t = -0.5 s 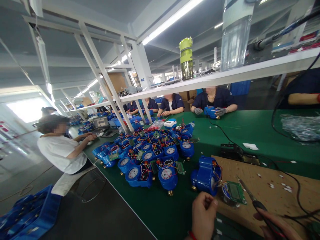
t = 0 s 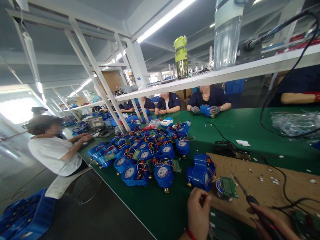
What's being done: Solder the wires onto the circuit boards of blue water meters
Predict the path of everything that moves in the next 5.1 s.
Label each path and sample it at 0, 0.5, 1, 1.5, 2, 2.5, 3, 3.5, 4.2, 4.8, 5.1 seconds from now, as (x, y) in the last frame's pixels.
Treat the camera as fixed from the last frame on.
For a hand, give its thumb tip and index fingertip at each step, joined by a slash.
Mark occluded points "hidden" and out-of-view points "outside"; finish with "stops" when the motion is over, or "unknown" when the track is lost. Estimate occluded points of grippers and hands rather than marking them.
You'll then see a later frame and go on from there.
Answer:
left hand: (207, 199)/(210, 200) (206, 200)/(210, 201) (214, 190)/(218, 193) (217, 192)/(219, 196) stops

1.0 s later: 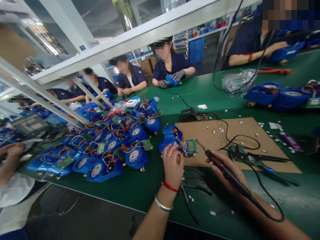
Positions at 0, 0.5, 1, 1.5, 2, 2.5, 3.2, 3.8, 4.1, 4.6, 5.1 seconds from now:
right hand: (213, 168)/(211, 154) (214, 169)/(214, 163) (211, 170)/(210, 164) (210, 170)/(209, 164) (213, 170)/(213, 164) (212, 170)/(209, 164) stops

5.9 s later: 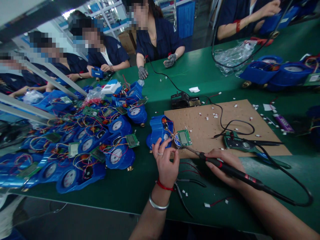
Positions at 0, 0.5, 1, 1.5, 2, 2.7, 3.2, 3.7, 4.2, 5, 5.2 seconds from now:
black soldering iron: (225, 167) (224, 167) (232, 160) (238, 134) (211, 89) (194, 91) stops
left hand: (175, 152)/(177, 153) (175, 152)/(177, 153) (182, 159)/(184, 159) (173, 163)/(176, 165) (170, 164)/(177, 165) (172, 166)/(179, 167) (171, 164)/(178, 165) (171, 164)/(177, 163) (170, 165)/(177, 166) (178, 153)/(182, 154) (174, 142)/(178, 138)
right hand: (208, 164)/(206, 158) (208, 164)/(205, 158) (217, 157)/(218, 149) (222, 128)/(224, 120) (199, 89)/(198, 92) (174, 125)/(174, 123) (175, 111)/(174, 111) (174, 113)/(170, 114) (174, 108)/(176, 112) (208, 153)/(202, 138) (242, 153)/(238, 138)

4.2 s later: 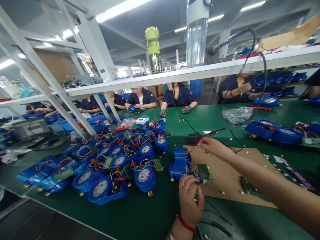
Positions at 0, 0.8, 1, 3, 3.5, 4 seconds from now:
green and black wire stripper: (250, 187) (250, 187) (264, 188) hidden (234, 173) (229, 182)
left hand: (197, 189)/(203, 191) (205, 177)/(207, 180) (202, 167)/(203, 165) (204, 173)/(208, 170) (202, 166)/(206, 168) (203, 169)/(207, 169)
right hand: (198, 143)/(199, 146) (230, 182)/(222, 170) (262, 195)/(256, 180) unknown

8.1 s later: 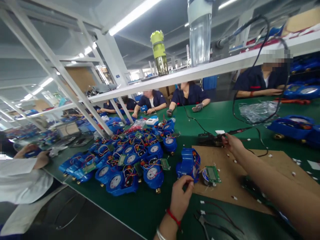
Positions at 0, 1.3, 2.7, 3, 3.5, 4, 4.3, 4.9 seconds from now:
left hand: (191, 181)/(194, 181) (203, 181)/(204, 183) (203, 181)/(204, 183) (203, 181)/(204, 183) (204, 180)/(204, 183) (202, 179)/(202, 181) (202, 179)/(203, 182) (203, 182)/(203, 186)

